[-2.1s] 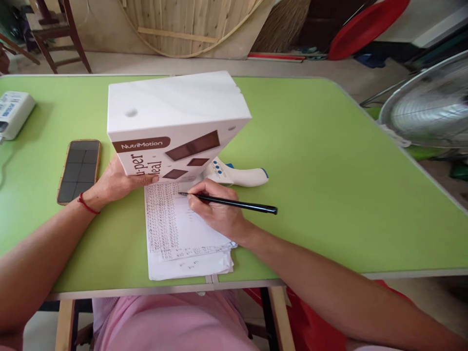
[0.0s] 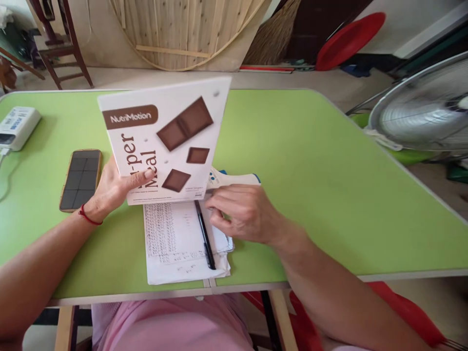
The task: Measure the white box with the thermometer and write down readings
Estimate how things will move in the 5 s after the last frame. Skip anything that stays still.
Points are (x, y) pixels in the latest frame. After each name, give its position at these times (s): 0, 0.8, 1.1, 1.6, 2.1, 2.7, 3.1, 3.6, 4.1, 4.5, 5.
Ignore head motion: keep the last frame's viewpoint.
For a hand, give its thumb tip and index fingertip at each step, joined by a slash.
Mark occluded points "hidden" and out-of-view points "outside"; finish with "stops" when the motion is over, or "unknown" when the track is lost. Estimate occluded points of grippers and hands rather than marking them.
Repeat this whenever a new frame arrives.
white NutriMotion box: (165, 144) (170, 155) (169, 155) (168, 155) (169, 155) (168, 156) (168, 155) (169, 156) (170, 156) (162, 140) (161, 138)
white and blue infrared thermometer: (230, 179) (261, 176) (204, 185) (195, 181) (196, 182) (195, 182) (195, 182) (240, 179) (225, 180) (221, 179) (231, 184)
left hand: (154, 173)/(150, 156) (156, 182)/(154, 166) (160, 182)/(155, 167) (160, 183)/(155, 170) (160, 184)/(154, 170) (160, 185)/(155, 168) (162, 186)/(157, 166) (160, 186)/(154, 172) (158, 188)/(153, 162) (152, 178)/(144, 152) (155, 178)/(150, 158)
right hand: (216, 205)/(207, 213) (226, 197)/(219, 181) (168, 213)/(178, 191) (165, 204)/(166, 192) (165, 206)/(168, 197) (167, 205)/(171, 203) (166, 205)/(170, 201) (205, 211)/(205, 200) (224, 194)/(215, 180) (223, 193)/(211, 172) (201, 206)/(187, 212)

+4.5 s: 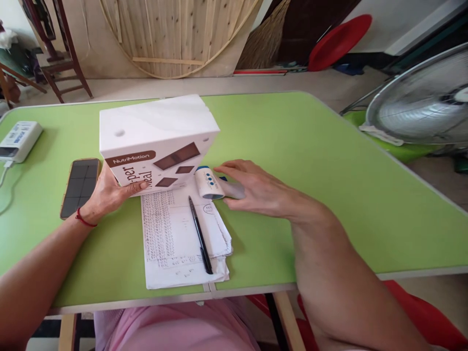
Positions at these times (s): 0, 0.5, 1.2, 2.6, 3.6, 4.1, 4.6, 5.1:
black pen: (200, 235) (195, 238) (226, 207) (215, 214) stops
left hand: (149, 185)/(141, 161) (152, 185)/(146, 166) (153, 192)/(144, 171) stops
right hand: (221, 197)/(208, 177) (199, 210)/(186, 217) (190, 208)/(191, 209) (181, 209)/(190, 215) (183, 208)/(193, 214) stops

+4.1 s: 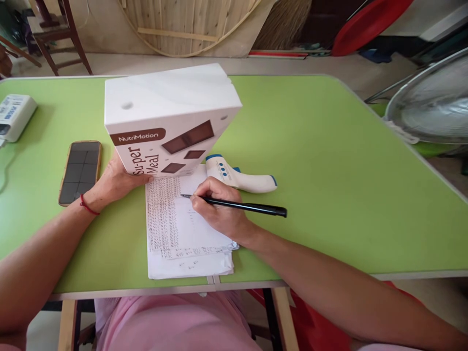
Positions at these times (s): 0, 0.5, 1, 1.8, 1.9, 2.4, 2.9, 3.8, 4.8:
white NutriMotion box: (170, 125) (170, 125) (170, 125) (171, 124) (168, 125) (165, 123) (167, 123) (168, 147) (173, 150)
black pen: (234, 204) (234, 205) (232, 204) (233, 243) (211, 253) (205, 256) (202, 218) (178, 232) (178, 232)
white and blue infrared thermometer: (238, 178) (238, 178) (238, 178) (238, 178) (238, 178) (238, 178) (238, 178) (225, 171) (208, 181)
stack of handwritten paper sheets: (188, 228) (188, 228) (188, 228) (188, 228) (186, 226) (189, 223) (192, 243) stops
left hand: (157, 181)/(148, 157) (156, 180)/(149, 157) (157, 179)/(148, 158) (163, 178)/(153, 157) (163, 178)/(153, 156) (160, 173)/(148, 152) (156, 171)/(145, 151) (159, 184)/(161, 162) (158, 194)/(157, 175)
right hand: (194, 196)/(202, 203) (193, 198)/(203, 205) (192, 196)/(201, 203) (184, 231)/(182, 218) (180, 271)/(175, 233) (189, 273)/(170, 247) (213, 197)/(190, 195) (235, 185)/(224, 171) (179, 211)/(178, 191)

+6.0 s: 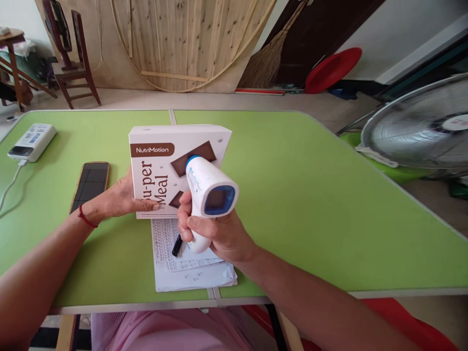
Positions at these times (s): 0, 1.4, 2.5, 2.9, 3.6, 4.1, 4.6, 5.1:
white NutriMotion box: (176, 171) (175, 171) (171, 151) (181, 158) stops
black pen: (178, 244) (178, 244) (186, 228) (243, 238) (230, 217) stops
white and blue infrared thermometer: (207, 197) (227, 194) (238, 197) stops
left hand: (164, 209)/(161, 193) (162, 210)/(162, 192) (161, 192)/(151, 163) (163, 196)/(158, 184) (164, 201)/(161, 184) (164, 200)/(162, 181) (164, 200)/(163, 183) (166, 200)/(163, 185)
right hand: (180, 222)/(182, 212) (230, 203)/(217, 186) (203, 214)/(190, 215) (208, 219)/(207, 226) (196, 215)/(198, 218) stops

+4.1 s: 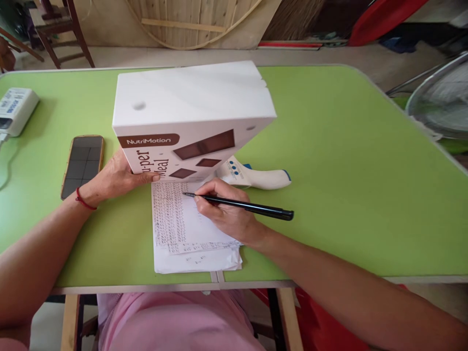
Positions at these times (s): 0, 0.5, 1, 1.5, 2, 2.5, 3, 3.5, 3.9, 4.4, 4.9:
white NutriMotion box: (190, 126) (188, 127) (188, 126) (187, 127) (186, 127) (186, 127) (186, 127) (187, 127) (186, 127) (179, 131) (181, 120)
black pen: (238, 204) (242, 203) (240, 204) (241, 204) (245, 201) (246, 202) (242, 202) (247, 202) (247, 236) (181, 204) (180, 204)
left hand: (163, 181)/(161, 158) (163, 181)/(162, 161) (164, 180)/(162, 162) (164, 181)/(162, 161) (163, 180)/(162, 162) (164, 180)/(162, 161) (163, 180)/(162, 161) (162, 181)/(163, 161) (164, 181)/(163, 161) (161, 179)/(162, 161) (165, 174)/(153, 148)
right hand: (196, 198)/(200, 201) (198, 196)/(203, 201) (197, 197)/(202, 202) (198, 195)/(203, 201) (201, 194)/(205, 201) (202, 195)/(207, 203) (201, 194)/(205, 200) (203, 193)/(206, 201) (210, 205)/(199, 215) (203, 198)/(202, 205) (196, 204)/(191, 202)

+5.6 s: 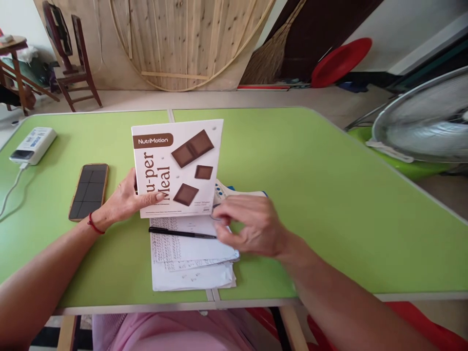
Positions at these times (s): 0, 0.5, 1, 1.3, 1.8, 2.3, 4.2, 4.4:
white and blue infrared thermometer: (234, 193) (227, 193) (250, 192) (210, 196) (206, 193) (206, 195) (244, 197) (231, 197)
right hand: (219, 217)/(216, 224) (229, 204)/(225, 196) (224, 218)/(220, 202) (186, 221)/(193, 212) (181, 213)/(183, 207) (180, 213)/(186, 215) (244, 210)/(234, 186) (238, 205)/(214, 188)

